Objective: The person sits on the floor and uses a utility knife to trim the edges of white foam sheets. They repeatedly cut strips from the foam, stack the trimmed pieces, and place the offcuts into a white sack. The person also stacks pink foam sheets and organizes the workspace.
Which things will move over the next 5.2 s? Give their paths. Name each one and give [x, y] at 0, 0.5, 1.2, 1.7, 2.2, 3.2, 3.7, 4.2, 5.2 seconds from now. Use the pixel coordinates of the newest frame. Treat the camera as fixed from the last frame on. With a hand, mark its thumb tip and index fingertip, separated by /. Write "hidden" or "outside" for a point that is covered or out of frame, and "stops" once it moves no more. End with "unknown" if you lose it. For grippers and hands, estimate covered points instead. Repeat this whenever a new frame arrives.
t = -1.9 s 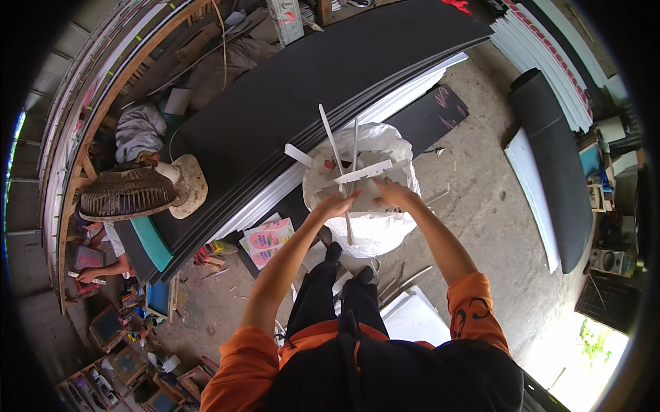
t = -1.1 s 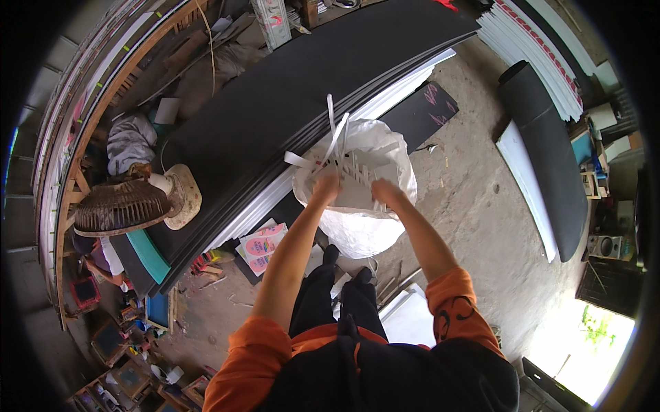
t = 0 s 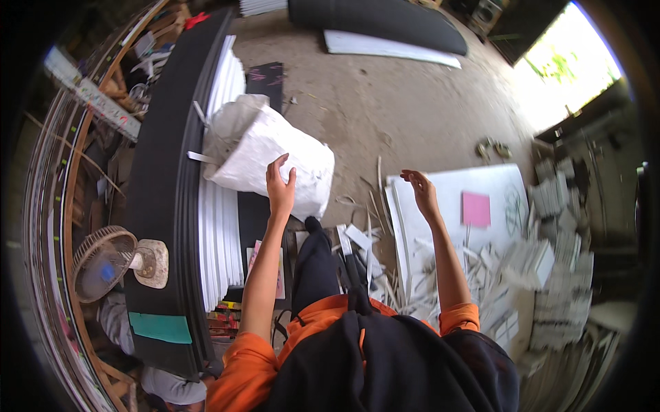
white woven sack: [270, 157] [270, 157] [270, 157] [270, 157] [270, 157] [270, 157] [270, 157] [270, 157] [285, 172]
bundle of black and white offcuts: [356, 270] [356, 270] [356, 270] [353, 265] [364, 257] [229, 96] [172, 72] [212, 142] [219, 145]
left hand: [294, 171]/[287, 158] [328, 265]/[325, 260] [353, 272]/[339, 271] [358, 270]/[341, 274] [367, 266]/[359, 261] [249, 119]/[229, 118] [187, 81]/[165, 87] [218, 139]/[203, 149] [227, 157]/[213, 160]
right hand: [411, 177]/[405, 175] [427, 329]/[422, 328] [372, 268]/[380, 263] [359, 267]/[372, 262] [369, 262]/[377, 261] [250, 108]/[262, 93] [186, 79]/[191, 63] [242, 142]/[232, 132] [260, 130]/[257, 126]

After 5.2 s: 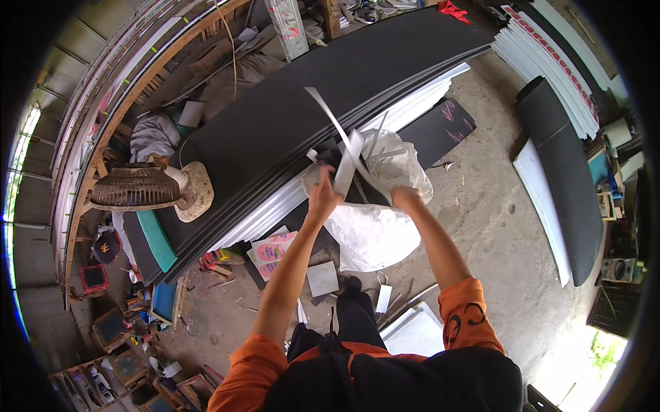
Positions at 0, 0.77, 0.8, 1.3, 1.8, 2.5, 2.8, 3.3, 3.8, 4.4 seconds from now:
left hand: [340, 189]/[328, 176] [381, 193]/[375, 200] [380, 191]/[373, 203] [387, 254]/[393, 240] [334, 368]/[341, 364] [316, 388]/[323, 382] [331, 395]/[343, 390] [351, 396]/[362, 395] [339, 390]/[348, 384] [355, 376]/[365, 367]
right hand: [391, 196]/[395, 186] [400, 224]/[407, 216] [401, 222]/[408, 215] [433, 308]/[441, 300] [287, 408]/[288, 403] outside [321, 410]/outside [353, 397]/[355, 407] [337, 388]/[342, 393] [338, 383]/[342, 396]

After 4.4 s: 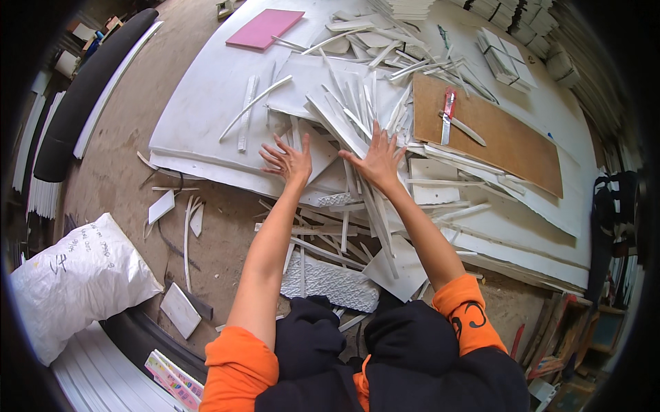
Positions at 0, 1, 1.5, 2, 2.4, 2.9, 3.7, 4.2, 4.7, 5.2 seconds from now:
white woven sack: [82, 280] [82, 280] [82, 280] [82, 280] [82, 280] [82, 280] [82, 280] [58, 298] [32, 303] [43, 299]
bundle of long white foam strips: [353, 134] [325, 146] [162, 11] hidden hidden hidden [38, 310] [33, 311] hidden hidden
left hand: [310, 139]/[275, 136] [319, 167]/[317, 164] [137, 64]/[172, 76] unknown
right hand: [343, 157]/[379, 122] [338, 182]/[339, 139] [187, 41]/outside unknown

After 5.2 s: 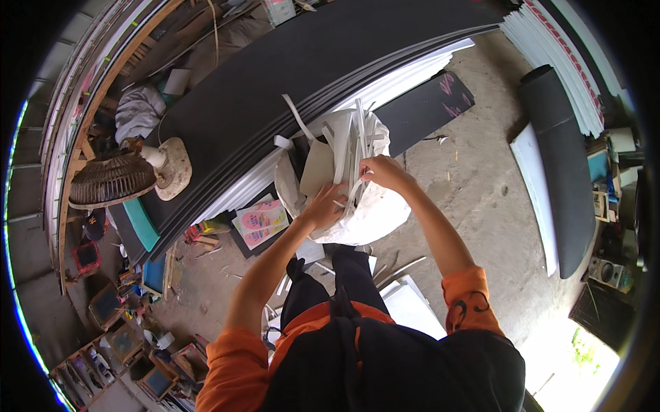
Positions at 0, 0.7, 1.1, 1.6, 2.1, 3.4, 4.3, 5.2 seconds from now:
white woven sack: [353, 196] [350, 193] [348, 194] [349, 192] [363, 183] stops
bundle of long white foam strips: [338, 160] [349, 157] [355, 174] [345, 162] hidden hidden hidden hidden
left hand: [343, 213]/[347, 201] [362, 207]/[369, 179] [353, 217]/[373, 210] [349, 193]/[352, 198] [328, 207]/[331, 190] [277, 354]/[288, 352] [323, 351]/[336, 348] [306, 359]/[316, 356]
right hand: [366, 180]/[365, 176] [391, 178]/[404, 162] [407, 185]/[417, 173] [398, 173]/[412, 160] [412, 243]/[432, 237] [240, 375]/[241, 374] [293, 364]/[287, 369] [297, 360]/[301, 361]

